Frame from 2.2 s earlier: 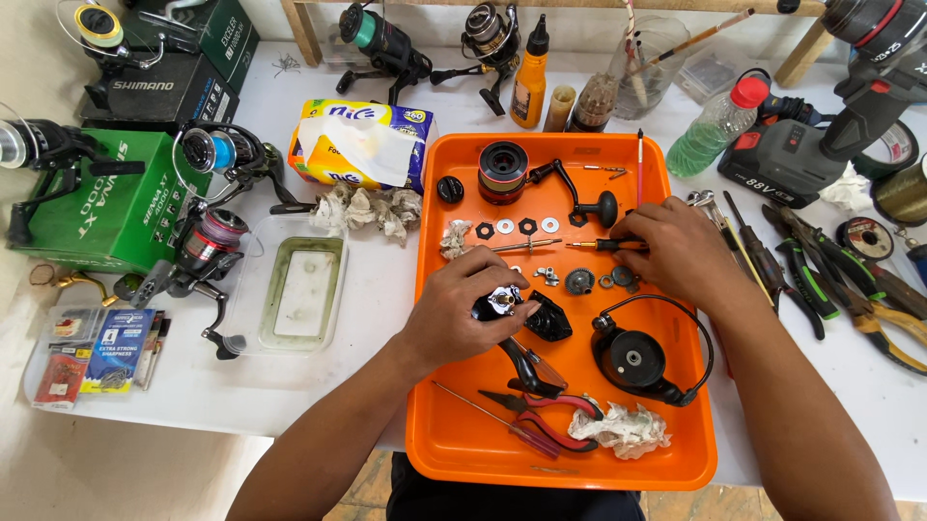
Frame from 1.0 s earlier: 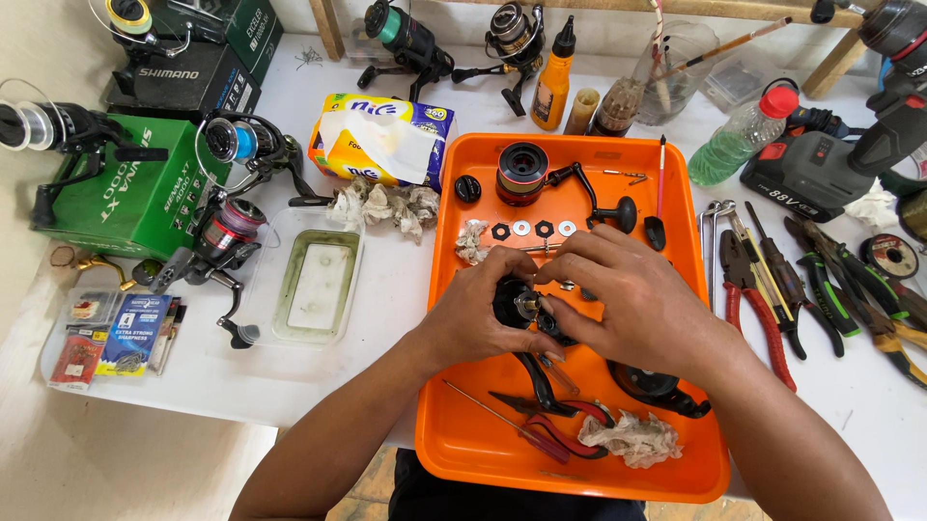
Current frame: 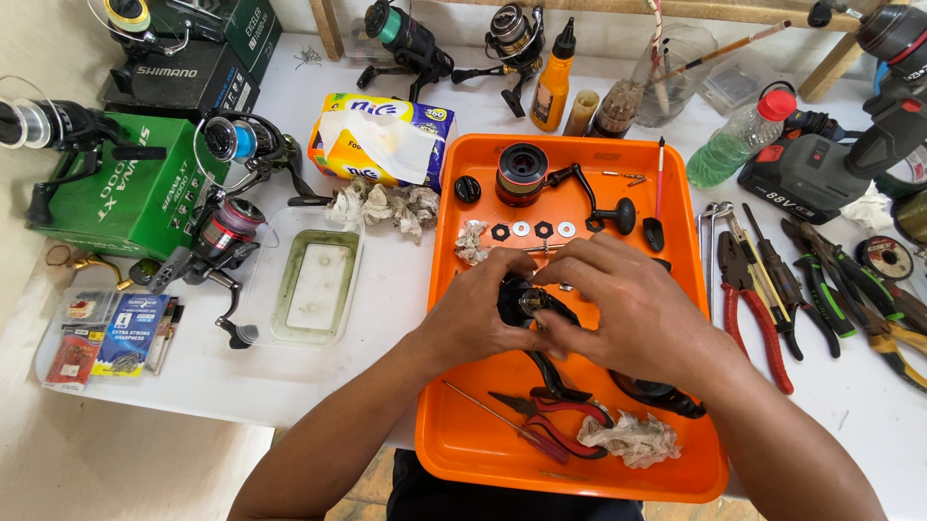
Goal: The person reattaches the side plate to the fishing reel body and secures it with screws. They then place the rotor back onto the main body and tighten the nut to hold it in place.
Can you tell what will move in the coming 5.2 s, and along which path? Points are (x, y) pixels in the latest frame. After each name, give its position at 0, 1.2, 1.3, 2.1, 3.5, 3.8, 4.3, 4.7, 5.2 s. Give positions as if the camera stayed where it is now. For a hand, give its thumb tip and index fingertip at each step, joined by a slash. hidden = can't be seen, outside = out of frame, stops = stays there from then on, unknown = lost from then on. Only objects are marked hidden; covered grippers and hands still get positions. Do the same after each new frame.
left hand: (556, 355)/(529, 273) (554, 335)/(541, 297) (554, 336)/(541, 297) (553, 331)/(541, 289) (554, 320)/(543, 285) stops
right hand: (537, 315)/(539, 285) (553, 303)/(560, 301) (554, 305)/(561, 301) (565, 293)/(567, 291) (605, 292)/(602, 269) (604, 291)/(599, 269) (597, 300)/(590, 262) (596, 295)/(582, 240) (608, 278)/(588, 245)

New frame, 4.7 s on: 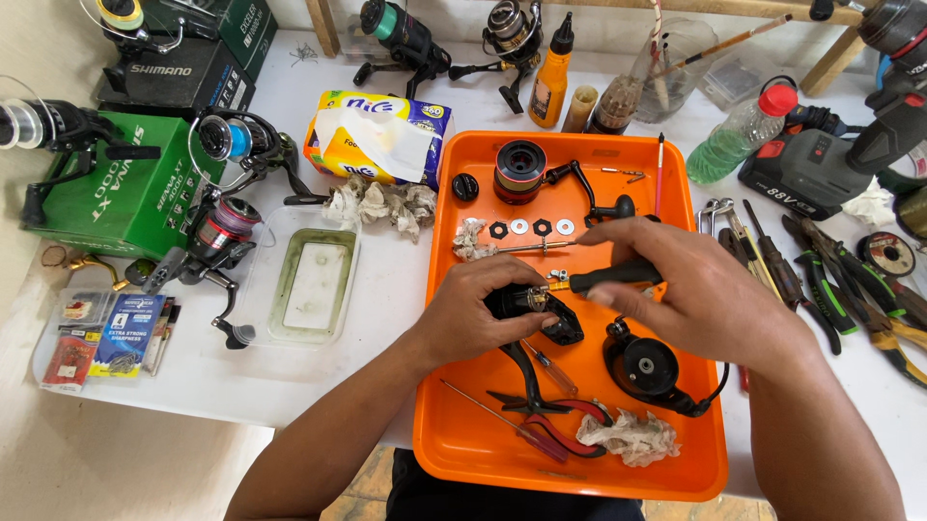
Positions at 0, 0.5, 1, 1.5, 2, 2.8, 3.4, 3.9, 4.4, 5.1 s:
right hand: (595, 294)/(581, 238) (607, 277)/(586, 244) (605, 289)/(586, 244) (596, 301)/(584, 251) (601, 286)/(587, 257) (600, 288)/(598, 283) (591, 289)/(592, 280) (598, 286)/(601, 278) (603, 294)/(595, 275) (609, 274)/(608, 279)

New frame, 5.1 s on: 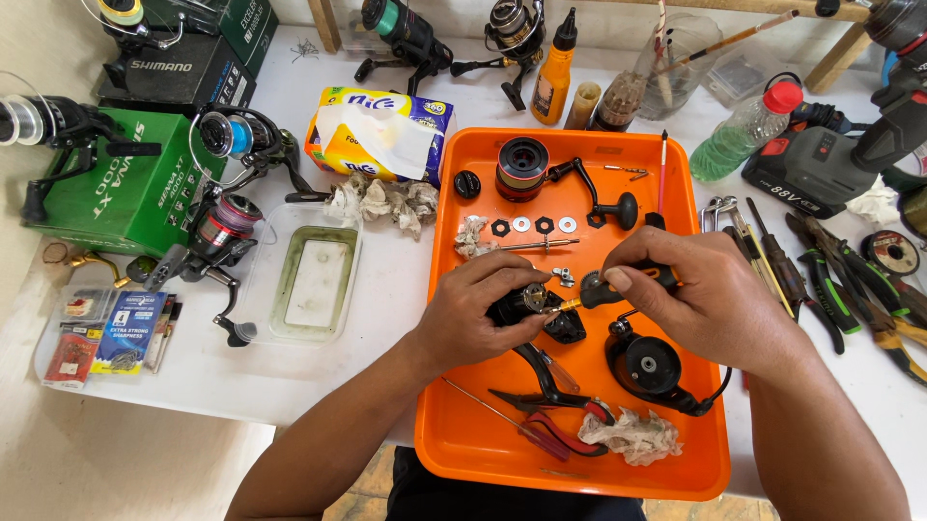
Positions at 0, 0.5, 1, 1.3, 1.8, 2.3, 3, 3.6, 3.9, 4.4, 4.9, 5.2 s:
right hand: (611, 273)/(610, 278) (602, 297)/(594, 279) (600, 307)/(598, 269) (603, 312)/(593, 275) (606, 292)/(595, 274) (610, 316)/(594, 255) (611, 312)/(598, 286) (605, 283)/(605, 266) (603, 289)/(600, 269) (617, 273)/(603, 256) (617, 295)/(600, 252) (615, 290)/(607, 249)

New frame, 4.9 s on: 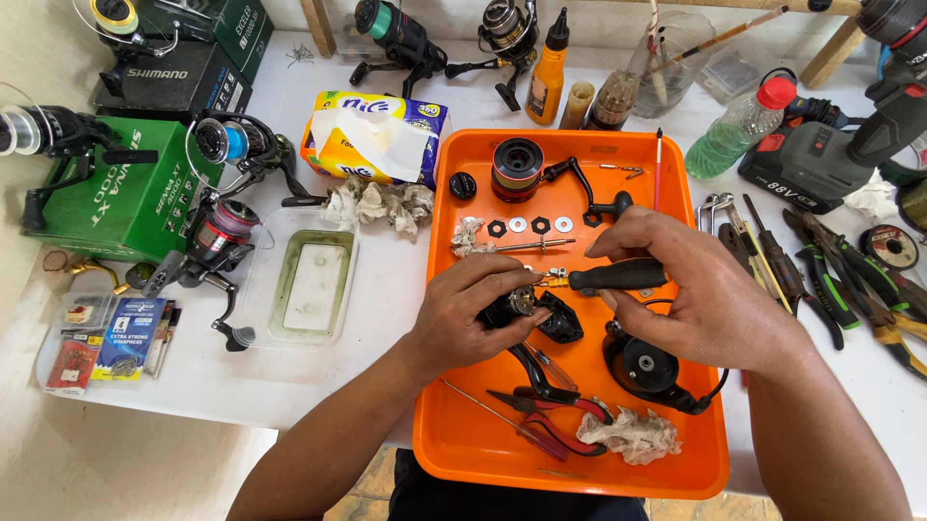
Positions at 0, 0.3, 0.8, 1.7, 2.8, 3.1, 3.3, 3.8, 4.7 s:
black fishing reel body: (504, 314) (504, 314) (503, 314) (501, 313) (423, 266) (419, 261) (420, 261) (427, 261) (455, 276)
black and orange screwdriver: (601, 278) (601, 276) (602, 279) (623, 276) (607, 231) hidden hidden hidden (603, 274)
silver ring-shaped retainer plate: (521, 301) (521, 301) (521, 301) (520, 299) (552, 249) (520, 256) (503, 260) stops
left hand: (544, 311)/(536, 276) (544, 313)/(537, 276) (543, 314)/(537, 277) (544, 318)/(540, 269) (413, 275)/(407, 157) (409, 260)/(398, 155) (422, 260)/(404, 157) (437, 257)/(421, 166) (461, 275)/(465, 191)
right hand: (612, 295)/(594, 252) (609, 290)/(601, 249) (603, 282)/(600, 244) (627, 247)/(620, 247) (571, 246)/(571, 244) (535, 228)/(537, 233) (511, 246)/(516, 255) (506, 249)/(515, 258) (603, 284)/(588, 270)

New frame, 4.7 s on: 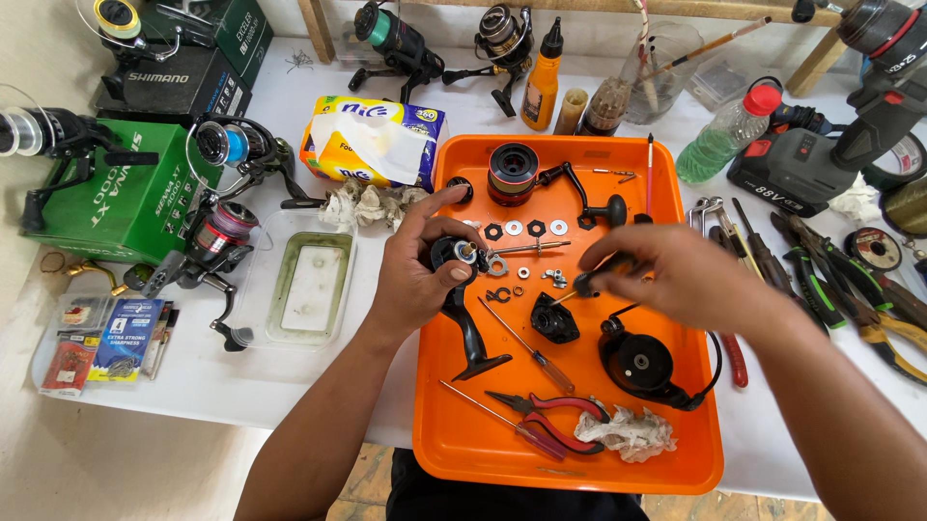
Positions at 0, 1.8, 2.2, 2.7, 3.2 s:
black fishing reel body: (453, 274) (465, 285) (462, 291) (479, 292) (488, 299)
black and orange screwdriver: (597, 274) (531, 356) stops
left hand: (459, 272)/(463, 192) (452, 321)/(453, 200) (464, 335)/(455, 202) (516, 347)/(497, 227) (529, 313)/(522, 273)
right hand: (597, 283)/(583, 270) outside (559, 351)/(545, 342) (504, 292)/(508, 272) (505, 295)/(519, 290)

